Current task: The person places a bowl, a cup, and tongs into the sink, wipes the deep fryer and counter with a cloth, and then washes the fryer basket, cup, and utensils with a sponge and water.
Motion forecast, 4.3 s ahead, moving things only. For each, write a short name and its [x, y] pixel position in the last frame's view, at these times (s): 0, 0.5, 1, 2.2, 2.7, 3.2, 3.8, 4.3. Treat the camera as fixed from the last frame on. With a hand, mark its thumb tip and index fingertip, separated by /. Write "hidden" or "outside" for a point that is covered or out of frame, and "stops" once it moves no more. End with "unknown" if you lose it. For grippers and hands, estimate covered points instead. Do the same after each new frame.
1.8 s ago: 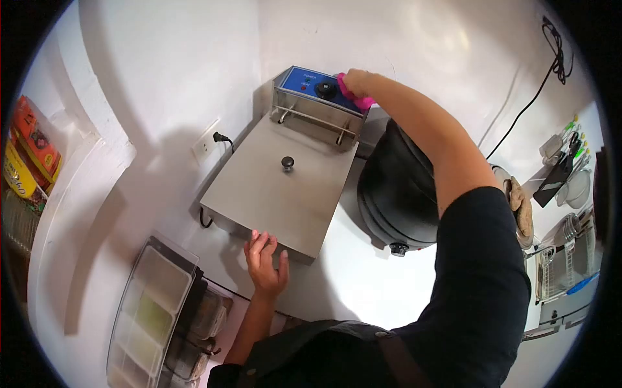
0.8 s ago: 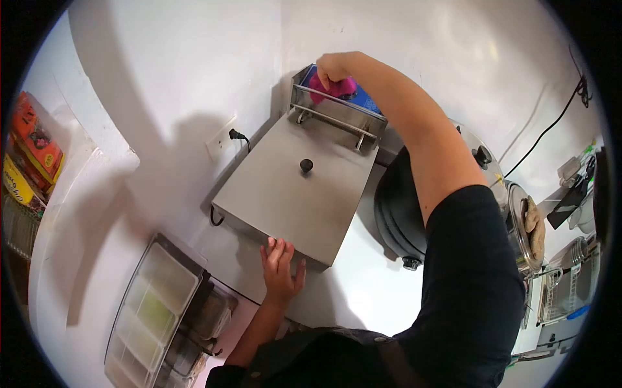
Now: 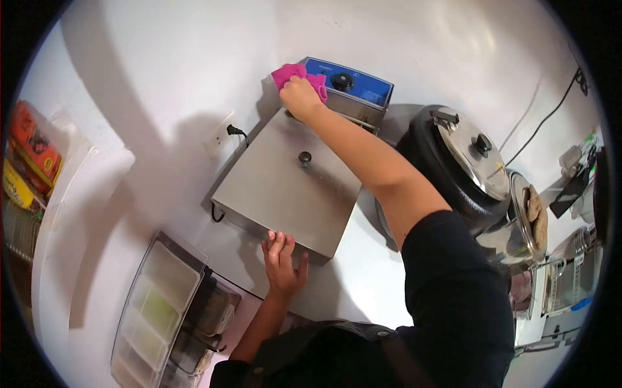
pink cloth: [299, 80] [303, 120] [283, 130] [314, 123] [301, 124] [302, 58] [368, 98] [386, 72]
left hand: [303, 251]/[289, 236] [304, 251]/[290, 234] [308, 253]/[290, 235] [322, 268]/[286, 236] [320, 264]/[286, 235] [317, 264]/[285, 237] [320, 260]/[287, 235] [321, 260]/[287, 235]
right hand: [292, 96]/[292, 94] [300, 116]/[300, 111] [301, 139]/[284, 133] [308, 136]/[301, 124] [279, 128]/[288, 119] [304, 62]/[299, 59] [377, 86]/[366, 94] [382, 68]/[381, 65]

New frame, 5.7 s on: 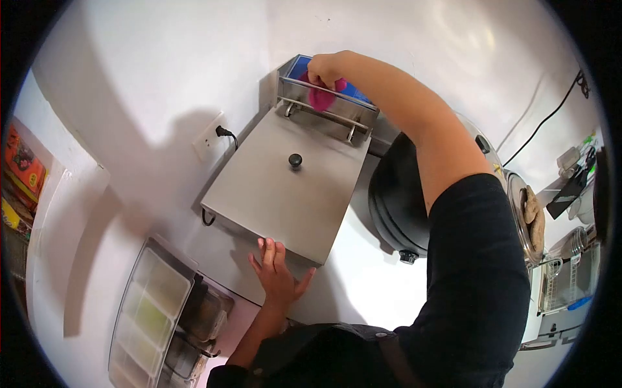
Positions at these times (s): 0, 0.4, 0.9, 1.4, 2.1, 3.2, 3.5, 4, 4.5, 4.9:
pink cloth: [323, 93] [370, 67] [361, 98] [375, 202] [339, 246] [282, 277] [439, 298] [461, 345] [368, 325] [439, 324]
left hand: [311, 265]/[278, 241] [311, 264]/[279, 241] [317, 261]/[277, 241] [320, 262]/[278, 240] [321, 261]/[289, 242] [262, 351]/[254, 326] [339, 334]/[337, 320] [406, 342]/[405, 338] [385, 337]/[385, 332] [394, 323]/[394, 321]
right hand: [330, 83]/[322, 82] [372, 58]/[360, 58] [371, 85]/[364, 89] [362, 209]/[368, 200] [332, 241]/[335, 228] [261, 286]/[262, 264] [418, 297]/[428, 284] [446, 354]/[453, 344] [346, 330]/[346, 317] [421, 330]/[430, 315]

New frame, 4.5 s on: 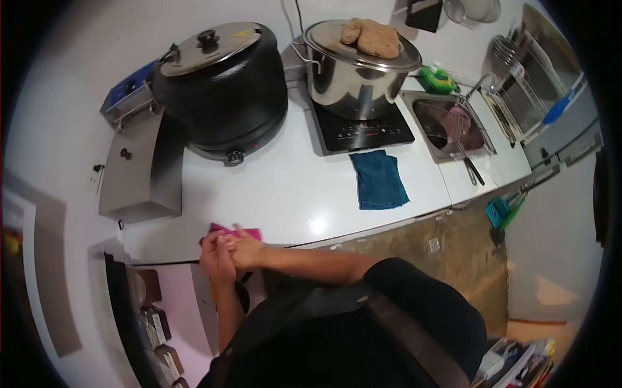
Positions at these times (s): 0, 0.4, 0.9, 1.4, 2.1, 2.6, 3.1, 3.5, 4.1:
pink cloth: [236, 236] [309, 200] [435, 203] [508, 156] [521, 135] stops
chrome gooseneck faucet: [480, 83] [480, 83] [480, 83] [480, 83] [480, 83] [465, 80] [485, 81] [480, 80] [468, 80]
left hand: [219, 235]/[222, 231] [246, 221]/[250, 220] [328, 184]/[330, 184] [451, 185]/[448, 187] [466, 148]/[463, 148] [486, 148]/[485, 150] [463, 105]/[468, 106] [471, 106]/[469, 108] [468, 107]/[467, 108]
right hand: [233, 251]/[226, 239] [307, 218]/[305, 198] [434, 209]/[431, 201] [508, 150]/[505, 151] [490, 121]/[489, 120] [458, 97]/[457, 101] [473, 99]/[471, 102] [470, 100]/[469, 99] [456, 100]/[455, 98]

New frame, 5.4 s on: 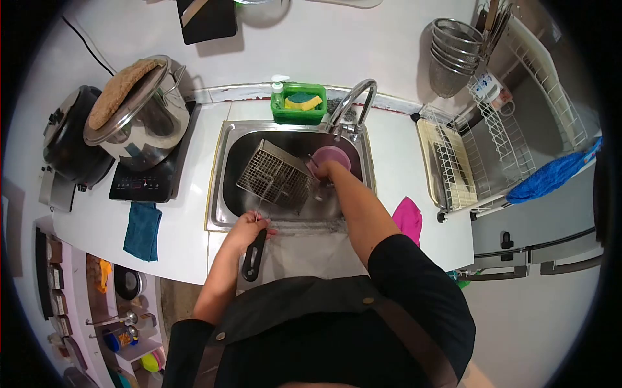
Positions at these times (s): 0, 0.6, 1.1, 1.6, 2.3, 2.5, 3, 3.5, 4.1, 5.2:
wire fryer basket with black handle: [275, 175] [247, 161] [254, 156] [256, 171] [259, 163] [256, 149] [260, 160] [245, 159] [256, 151] [275, 179]
metal tongs: [319, 184] [339, 185] [359, 184] [288, 202] [292, 205] [286, 192] stops
pink plastic cup: [331, 161] [331, 161] [331, 161] [331, 161] [331, 161] [325, 172] stops
yellow and green sponge: [302, 101] [302, 101] [302, 101] [302, 101] [302, 101] [302, 101] [302, 101] [295, 102] [297, 93] [267, 156]
left hand: [270, 219]/[262, 220] [231, 222]/[227, 216] [215, 237]/[217, 229] [226, 235]/[229, 223] [219, 230]/[225, 225] [216, 223]/[220, 219] [228, 232]/[228, 226] [232, 238]/[230, 225] [243, 224]/[241, 210] [226, 223]/[230, 215]
right hand: [313, 173]/[317, 176] [328, 169]/[328, 173] [318, 163]/[321, 161] [280, 176]/[270, 168] [287, 183]/[292, 174] [312, 167]/[311, 166] [314, 126]/[313, 126] [300, 96]/[300, 94] [297, 89]/[297, 86] [272, 158]/[268, 155]

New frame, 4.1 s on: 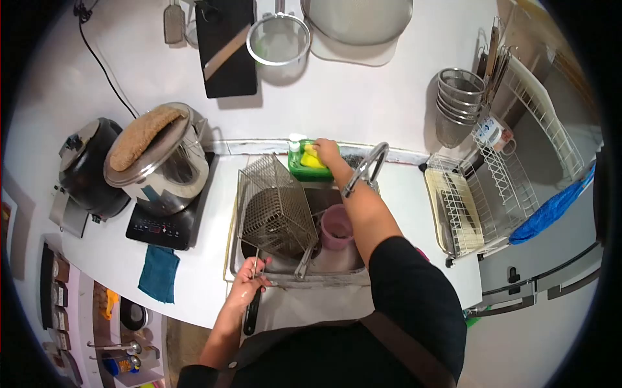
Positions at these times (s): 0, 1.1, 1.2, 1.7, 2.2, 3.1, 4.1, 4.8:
wire fryer basket with black handle: [275, 209] [294, 238] [288, 233] [280, 226] [274, 219] [280, 219] [292, 218] [292, 218]
yellow and green sponge: [312, 150] [288, 217] [288, 232] [301, 159] [287, 157] [314, 166] [306, 161] [311, 161]
left hand: [263, 278]/[262, 265] [247, 276]/[251, 269] [242, 276]/[248, 269] [250, 286]/[252, 278] [249, 282]/[248, 276] [256, 274]/[255, 267] [269, 249]/[263, 247] [303, 152]/[303, 143]
right hand: [313, 146]/[313, 143] [293, 220]/[289, 216] [290, 227]/[284, 224] [305, 129]/[309, 137] [290, 138]/[288, 137] [318, 141]/[322, 146] [289, 153]/[294, 142] [306, 176]/[309, 164]

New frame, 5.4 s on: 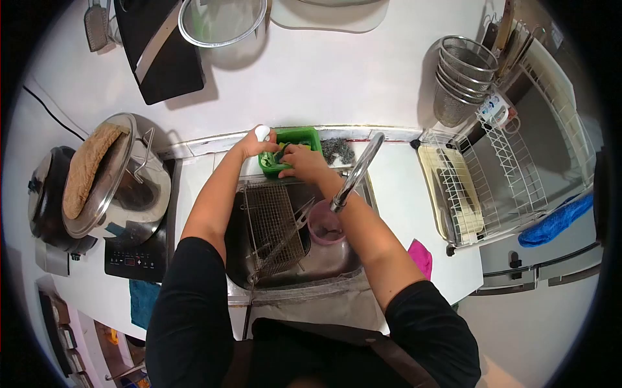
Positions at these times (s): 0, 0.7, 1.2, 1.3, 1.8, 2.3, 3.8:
left hand: [279, 143]/[269, 142] [286, 140]/[276, 137] [282, 145]/[270, 143] [292, 140]/[278, 142] [286, 144]/[270, 143] [280, 133]/[269, 137] [266, 127]/[263, 124]
right hand: [281, 175]/[285, 162] [281, 174]/[282, 161] [281, 175]/[284, 162] [281, 174]/[284, 161] [281, 175]/[284, 161] [281, 175]/[283, 161] [281, 162]/[290, 157]

